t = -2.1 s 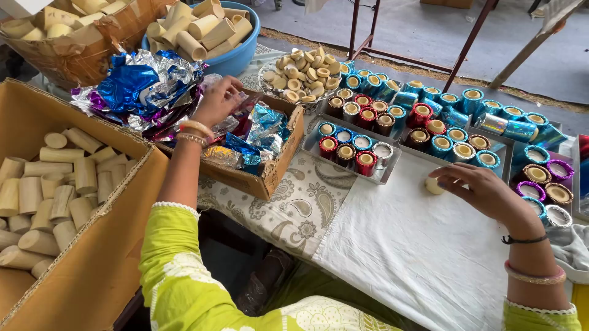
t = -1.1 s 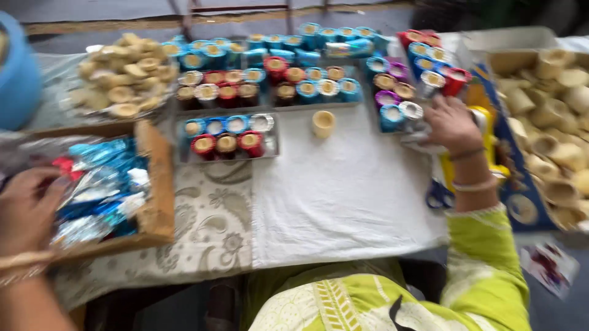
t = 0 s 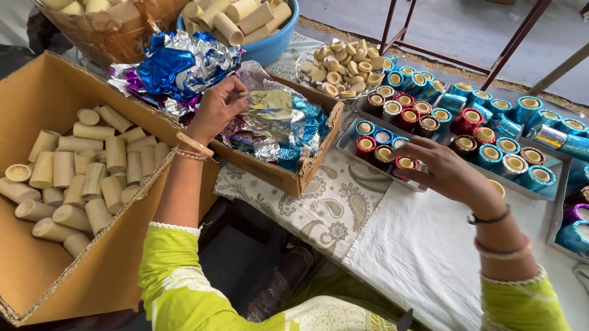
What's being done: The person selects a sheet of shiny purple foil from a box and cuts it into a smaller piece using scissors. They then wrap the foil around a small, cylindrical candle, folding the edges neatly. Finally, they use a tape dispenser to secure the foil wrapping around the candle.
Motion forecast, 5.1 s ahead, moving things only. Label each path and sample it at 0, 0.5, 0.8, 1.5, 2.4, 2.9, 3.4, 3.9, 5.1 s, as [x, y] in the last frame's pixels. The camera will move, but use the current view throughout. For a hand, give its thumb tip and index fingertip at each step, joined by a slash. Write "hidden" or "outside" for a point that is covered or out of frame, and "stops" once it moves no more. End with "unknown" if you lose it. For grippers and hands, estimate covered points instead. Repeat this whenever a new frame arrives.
small blue and silver foil sheet: [269, 110] [336, 115] [344, 128] [253, 95] hidden hidden hidden hidden hidden
left hand: [249, 101]/[244, 98] [334, 110]/[331, 107] [323, 116]/[327, 122] [263, 123]/[264, 111] [256, 116]/[247, 116] [234, 122]/[229, 119] [150, 69]/[142, 57] [158, 53]/[148, 51] [191, 70]/[193, 67]
right hand: [397, 176]/[389, 158] [360, 139]/[372, 90] [365, 136]/[361, 124] [352, 160]/[345, 145] [353, 160]/[345, 148] [362, 153]/[357, 143] [376, 150]/[371, 143] [384, 145]/[378, 139] [384, 147]/[380, 141]

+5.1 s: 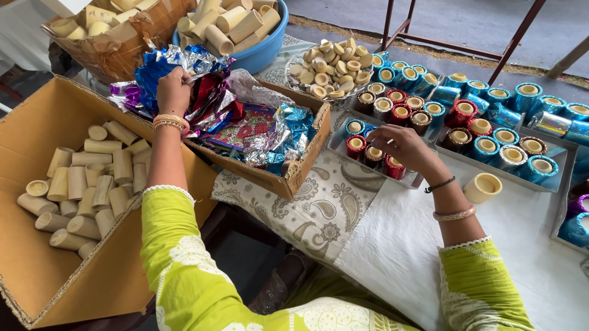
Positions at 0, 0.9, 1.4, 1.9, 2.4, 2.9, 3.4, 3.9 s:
purple and silver foil sheet: hidden hidden hidden hidden hidden [204, 118] [212, 112] [221, 107]
crumpled bunch of multicolored foil sheets: [177, 87] [169, 87] [169, 89] [170, 90] [169, 88] [169, 84] [161, 79] [165, 79]
left hand: [187, 82]/[189, 79] [196, 66]/[197, 67] [216, 81]/[219, 82] [198, 92]/[207, 98] [218, 117]/[217, 100] [200, 106]/[215, 96] [207, 119]/[224, 99] [197, 113]/[216, 110]
right hand: [373, 143]/[369, 137] [371, 147]/[368, 141] [372, 147]/[367, 142] [370, 148]/[366, 142] [340, 138]/[336, 132] [241, 115]/[239, 106] [230, 112]/[226, 112] [247, 112]/[241, 112]

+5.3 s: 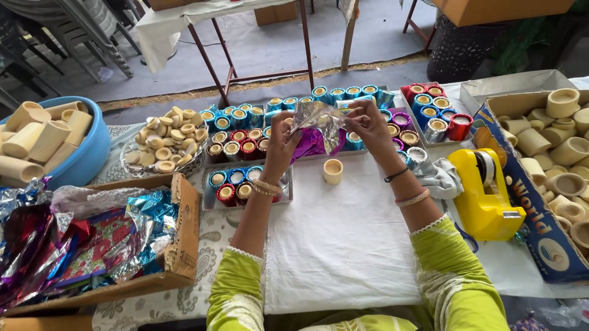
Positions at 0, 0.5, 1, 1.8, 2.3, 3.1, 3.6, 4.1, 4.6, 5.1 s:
purple and silver foil sheet: [318, 129] [335, 130] [339, 122] [336, 124] [328, 126] [325, 126] [330, 136] [328, 137] [329, 133] [333, 132]
left hand: [302, 131]/[293, 113] [320, 140]/[320, 112] [324, 152]/[318, 111] [320, 149]/[317, 108] [314, 147]/[298, 106] [302, 128]/[300, 117] [303, 130]/[301, 120] [292, 122]/[286, 122] [320, 144]/[309, 118] [316, 156]/[308, 112]
right hand: [345, 122]/[349, 108] [363, 119]/[366, 106] [365, 120]/[373, 112] [355, 127]/[360, 125] [358, 122]/[352, 112] [357, 121]/[355, 108] [359, 122]/[360, 113] [363, 114]/[367, 109] [351, 128]/[355, 118] [361, 131]/[353, 112]

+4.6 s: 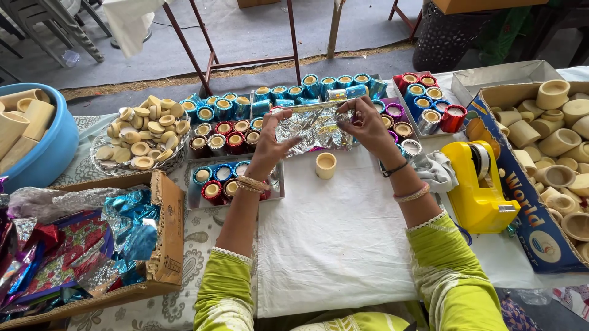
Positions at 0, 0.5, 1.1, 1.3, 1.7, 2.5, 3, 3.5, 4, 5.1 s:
purple and silver foil sheet: [314, 129] [317, 127] [316, 126] [316, 124] [323, 125] [340, 197] [338, 200] [336, 200] [339, 201] [340, 202]
left hand: [304, 140]/[292, 113] [301, 153]/[291, 107] [299, 137]/[289, 106] [301, 136]/[288, 105] [312, 138]/[292, 106] [320, 209]/[307, 179] [361, 223]/[360, 191] [359, 228]/[355, 194] [360, 230]/[354, 193] [337, 215]/[321, 209]
right hand: [336, 123]/[340, 113] [346, 126]/[338, 107] [339, 119]/[342, 110] [348, 112]/[349, 103] [357, 107]/[351, 103] [369, 178]/[361, 173] [372, 185]/[361, 178] [362, 193]/[358, 179] [357, 200]/[363, 174] [360, 205]/[364, 177]

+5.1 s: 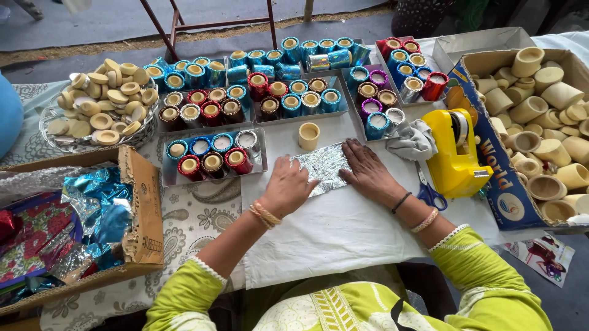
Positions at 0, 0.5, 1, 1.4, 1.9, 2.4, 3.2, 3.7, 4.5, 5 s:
purple and silver foil sheet: [321, 169] [330, 166] [334, 172] [338, 173] [323, 178] [313, 180] [311, 182] [310, 188] [309, 190] [306, 185]
blue-handled scissors: [427, 188] [427, 188] [427, 189] [424, 196] [402, 190] [390, 185] [390, 187] [383, 179] [375, 173] [381, 175]
left hand: [319, 182]/[302, 176] [326, 162]/[334, 146] [334, 163]/[330, 151] [334, 155]/[332, 149] [330, 160]/[332, 153] [328, 164]/[327, 157] [327, 167]/[327, 160] [328, 172]/[330, 166] [329, 175]/[330, 169] [324, 170]/[326, 164]
right hand: [340, 171]/[345, 144] [363, 171]/[366, 152] [432, 199]/[425, 183] [429, 214]/[428, 183] [409, 214]/[400, 182] [407, 195]/[385, 179] [409, 198]/[386, 188] [402, 193]/[383, 181] [392, 188]/[374, 176] [403, 189]/[382, 179]

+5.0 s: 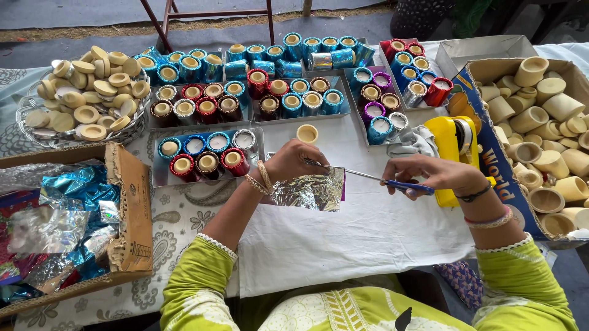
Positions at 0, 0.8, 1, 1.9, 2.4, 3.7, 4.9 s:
purple and silver foil sheet: [306, 188] [308, 191] [310, 192] [312, 188] [315, 187] [325, 191] [327, 164]
blue-handled scissors: [387, 182] [375, 179] [371, 178] [365, 176] [361, 176] [357, 174] [352, 160]
left hand: [326, 174]/[328, 167] [329, 177]/[330, 171] [331, 177]/[330, 171] [332, 178]/[326, 168] [335, 179]/[330, 169] [329, 177]/[326, 169] [320, 159]/[324, 140]
right hand: [410, 198]/[386, 185] [389, 194]/[374, 183] [387, 193]/[371, 183] [383, 192]/[369, 183] [376, 191]/[358, 175] [376, 188]/[358, 175] [369, 174]/[358, 161]

